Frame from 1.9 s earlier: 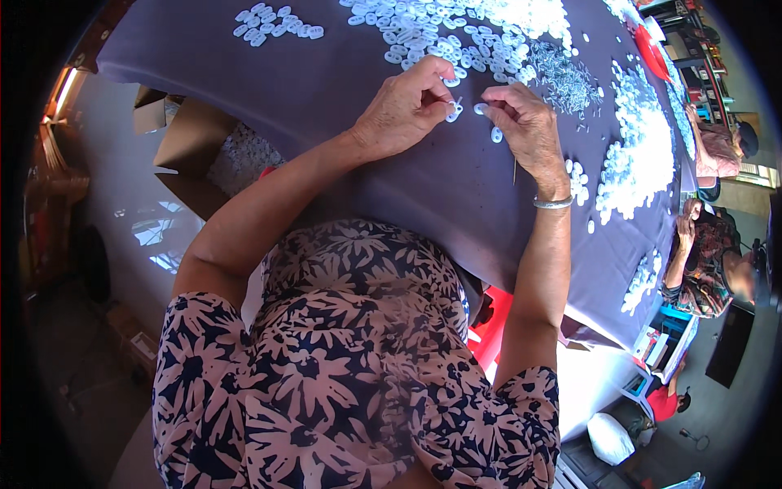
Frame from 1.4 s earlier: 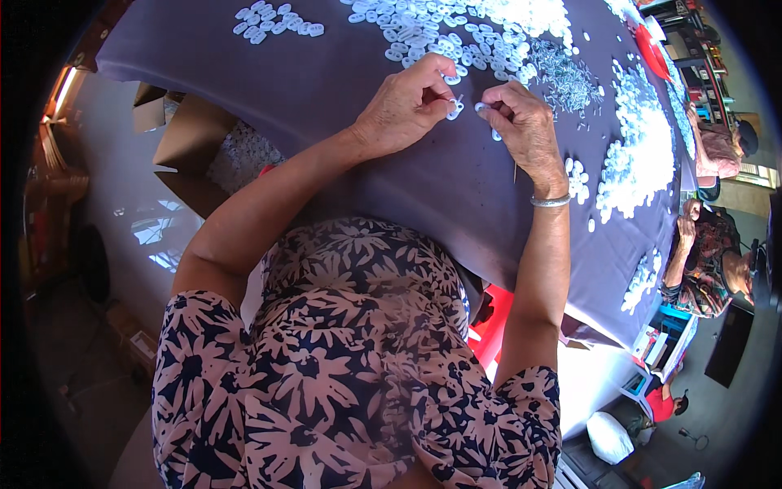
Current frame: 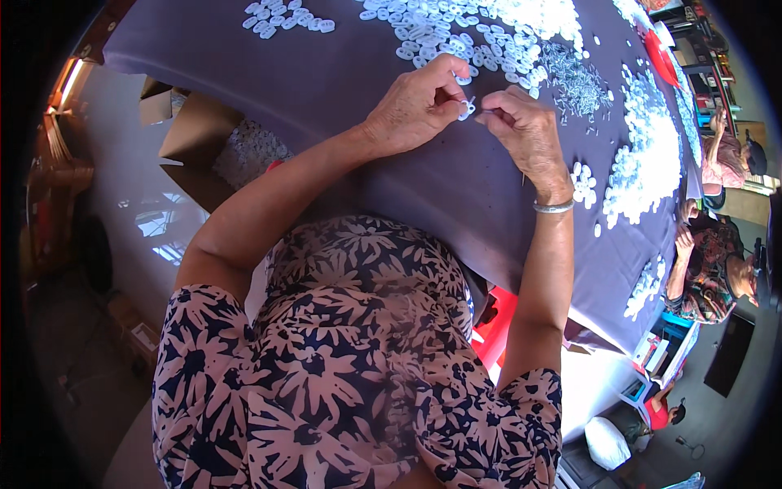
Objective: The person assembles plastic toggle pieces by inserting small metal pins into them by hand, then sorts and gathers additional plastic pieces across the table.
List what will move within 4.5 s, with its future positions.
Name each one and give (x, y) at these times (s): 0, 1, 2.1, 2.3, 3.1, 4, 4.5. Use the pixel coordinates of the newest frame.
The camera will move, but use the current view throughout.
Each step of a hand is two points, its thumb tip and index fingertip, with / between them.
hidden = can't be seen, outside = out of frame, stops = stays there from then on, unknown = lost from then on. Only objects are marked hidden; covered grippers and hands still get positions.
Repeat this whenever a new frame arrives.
white oval plastic toggle piece: (485, 114) (479, 98) (473, 104) (471, 104) (478, 105) (463, 122) hidden
right hand: (485, 117)/(490, 105) (485, 102)/(483, 90) (483, 108)/(479, 97) (477, 110)/(475, 97) (465, 117)/(472, 93) (450, 126)/(469, 124) (446, 119)/(468, 120)

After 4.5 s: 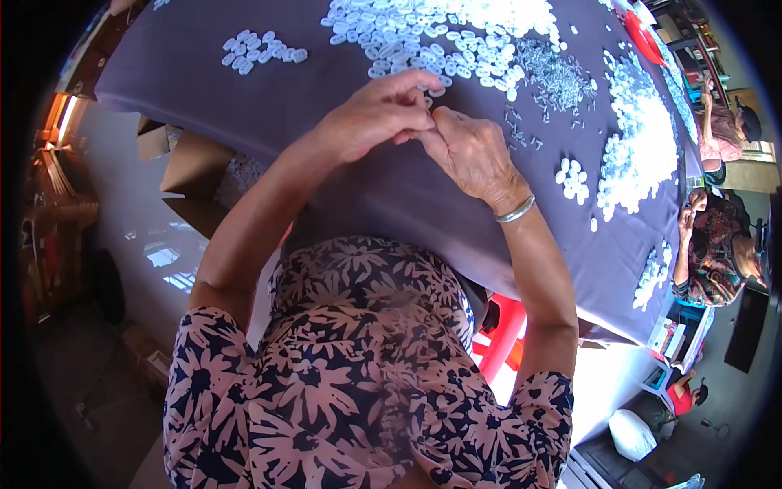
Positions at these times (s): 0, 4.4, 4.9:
left hand: (430, 122)/(446, 97) (121, 407)/(98, 376) unknown

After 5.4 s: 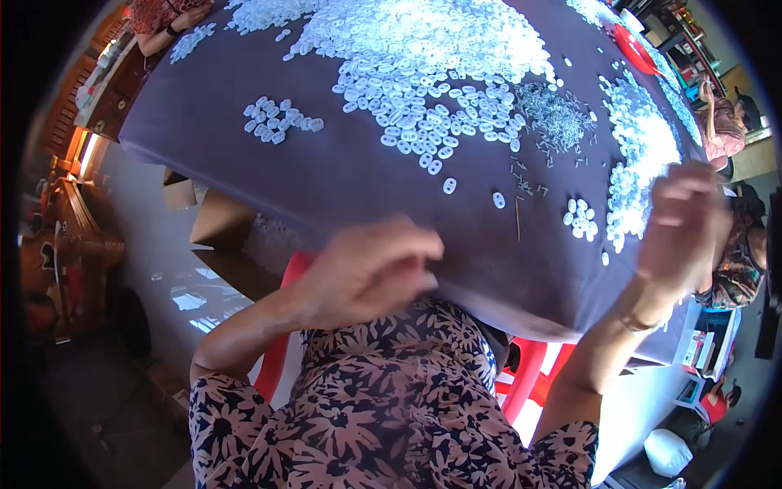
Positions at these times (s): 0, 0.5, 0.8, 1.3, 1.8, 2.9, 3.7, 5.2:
left hand: (423, 278)/(439, 254) (420, 272)/(438, 252) (394, 306)/(414, 295) (389, 200)/(394, 185) (399, 159)/(394, 155) (403, 190)/(368, 197) (451, 237)/(438, 240) (437, 145)/(437, 139)
right hand: (717, 186)/(694, 181) (545, 161)/(541, 157) (530, 186)/(530, 187) (510, 224)/(512, 228) (410, 286)/(409, 271) (455, 271)/(449, 255) (545, 192)/(546, 187) (473, 135)/(478, 128)

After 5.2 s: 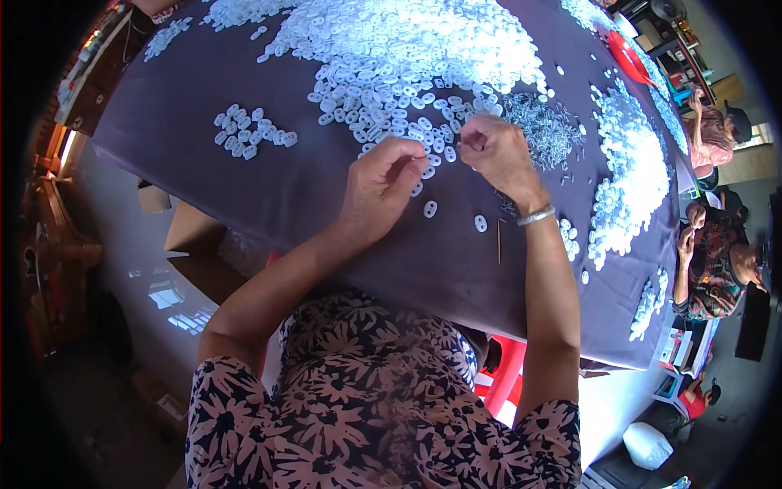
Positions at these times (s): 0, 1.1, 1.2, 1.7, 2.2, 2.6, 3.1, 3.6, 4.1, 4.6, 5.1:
white oval plastic toggle piece: (423, 156) (443, 166) (448, 169) (442, 167) (444, 175) (450, 177) (454, 176) (455, 178) (453, 177) (453, 177) (445, 173)
small metal pin: hidden hidden hidden hidden hidden (511, 205) (521, 208) (467, 169) (454, 168) (451, 169) (445, 168)
left hand: (423, 163)/(424, 156) (442, 172)/(442, 141) (441, 174)/(444, 145) (435, 173)/(439, 146) (437, 178)/(441, 148) (442, 180)/(448, 152) (448, 179)/(452, 150) (449, 179)/(456, 151) (448, 180)/(454, 148) (447, 180)/(452, 144) (441, 173)/(435, 150)
right hand: (462, 148)/(467, 141) (453, 171)/(452, 167) (455, 170)/(453, 167) (450, 170)/(447, 165) (528, 201)/(535, 200) (521, 204)/(528, 202) (523, 208)/(527, 206) (476, 170)/(476, 168) (463, 163)/(463, 148) (460, 168)/(462, 147) (454, 165)/(456, 141)

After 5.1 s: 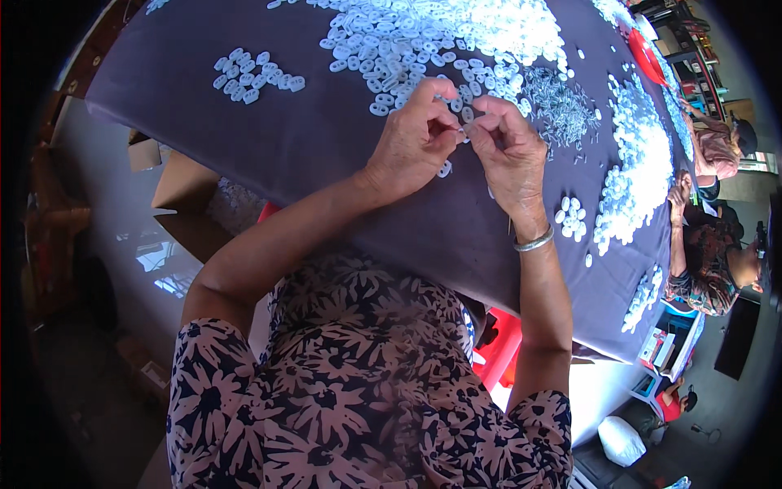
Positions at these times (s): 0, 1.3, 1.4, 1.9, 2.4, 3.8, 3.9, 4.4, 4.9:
white oval plastic toggle piece: (462, 134) (453, 105) (453, 104) (453, 105) (454, 104) (470, 148) (470, 148) (469, 136) (475, 137)
white oval plastic toggle piece: (445, 169) (445, 169) (445, 169) (445, 169) (452, 164) (479, 136) stops
left hand: (458, 135)/(454, 110) (444, 108)/(441, 78) (444, 107)/(440, 78) (446, 107)/(441, 80) (445, 108)/(443, 81) (460, 149)/(471, 114) (461, 148)/(471, 113) (457, 139)/(462, 105) (470, 135)/(472, 101)
right hand: (472, 128)/(477, 104) (452, 173)/(456, 162) (456, 173)/(460, 162) (459, 168)/(459, 157) (457, 166)/(458, 160) (485, 136)/(482, 124) (482, 137)/(477, 127) (468, 148)/(472, 125) (469, 147)/(476, 119)

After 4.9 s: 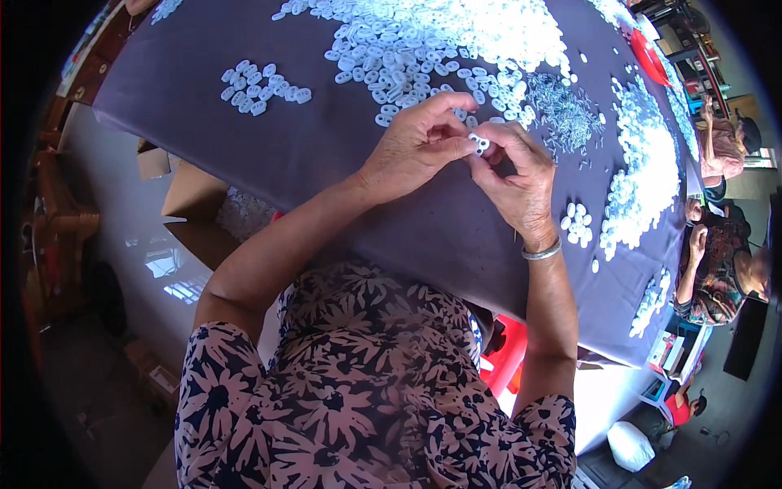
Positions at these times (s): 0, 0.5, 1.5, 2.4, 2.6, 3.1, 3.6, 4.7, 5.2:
white oval plastic toggle piece: (479, 142) (472, 156) (471, 158) hidden hidden hidden hidden hidden hidden
white oval plastic toggle piece: hidden hidden hidden hidden hidden (400, 65) (418, 79) (458, 138) (461, 134)
left hand: (473, 143)/(474, 110) (467, 157)/(487, 123) (468, 146)/(494, 123) (312, 53)/(312, 44) (400, 91)/(397, 77) (401, 60)/(402, 110) (415, 78)/(406, 115) (453, 143)/(462, 99) (453, 138)/(459, 103)
right hand: (472, 155)/(479, 128) (462, 169)/(476, 150) (456, 160)/(473, 154) (479, 144)/(480, 136) (470, 144)/(472, 137) (487, 159)/(492, 155) (470, 102)/(481, 96) (474, 136)/(468, 131) (469, 137)/(464, 133)

